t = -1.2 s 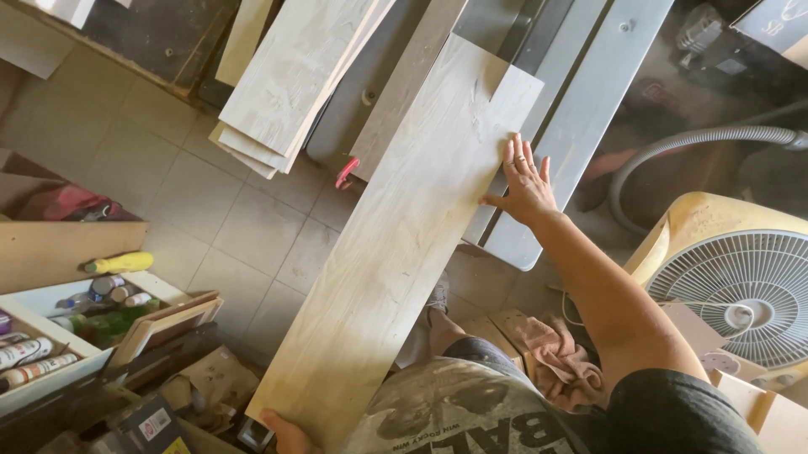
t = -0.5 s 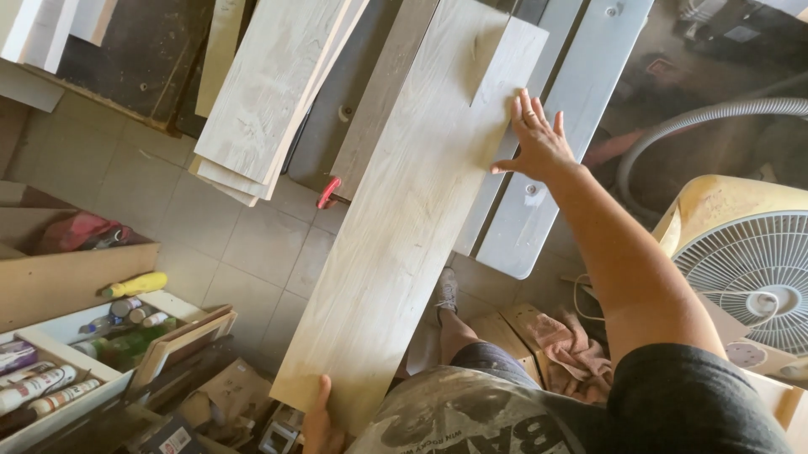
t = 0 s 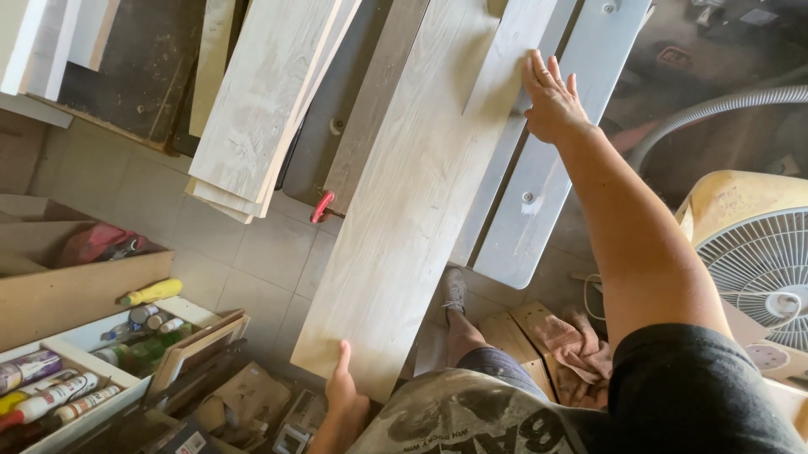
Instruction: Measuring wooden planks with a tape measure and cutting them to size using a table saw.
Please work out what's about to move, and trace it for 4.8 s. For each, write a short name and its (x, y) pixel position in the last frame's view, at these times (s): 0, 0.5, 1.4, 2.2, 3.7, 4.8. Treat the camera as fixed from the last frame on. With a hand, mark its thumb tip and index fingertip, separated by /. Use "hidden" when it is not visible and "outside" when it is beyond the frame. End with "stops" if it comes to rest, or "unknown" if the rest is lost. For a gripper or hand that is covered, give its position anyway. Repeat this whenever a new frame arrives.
wide pale wooden plank: (417, 183) (432, 161) (435, 139) (441, 129) (468, 60) outside
left hand: (343, 339)/(352, 365) (367, 289)/(372, 316) (406, 257)/(398, 275) (374, 227)/(387, 215) unknown
right hand: (527, 117)/(527, 59) (516, 153)/(504, 113) (423, 293)/(438, 245) (436, 270)/(450, 220) (474, 174)/(492, 119) (513, 133)/(533, 73)

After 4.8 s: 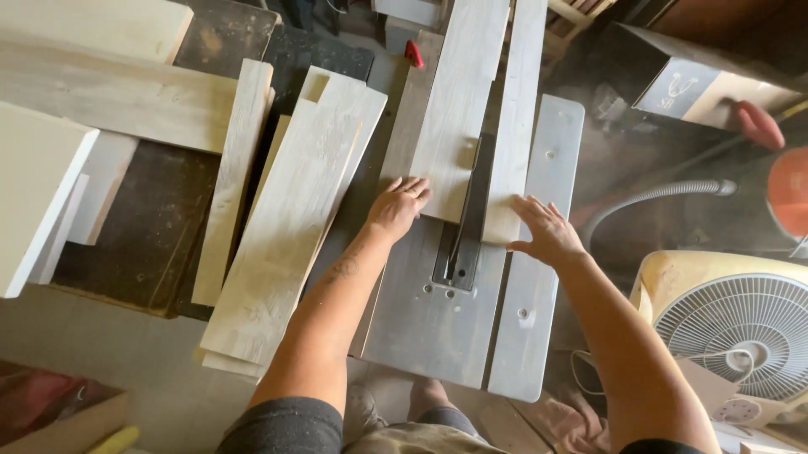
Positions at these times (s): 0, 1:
narrow pale wooden strip: (516, 113) (541, 118)
left hand: (415, 213)/(428, 192) (419, 149)/(436, 133)
right hand: (503, 248)/(509, 199) (515, 210)/(552, 190)

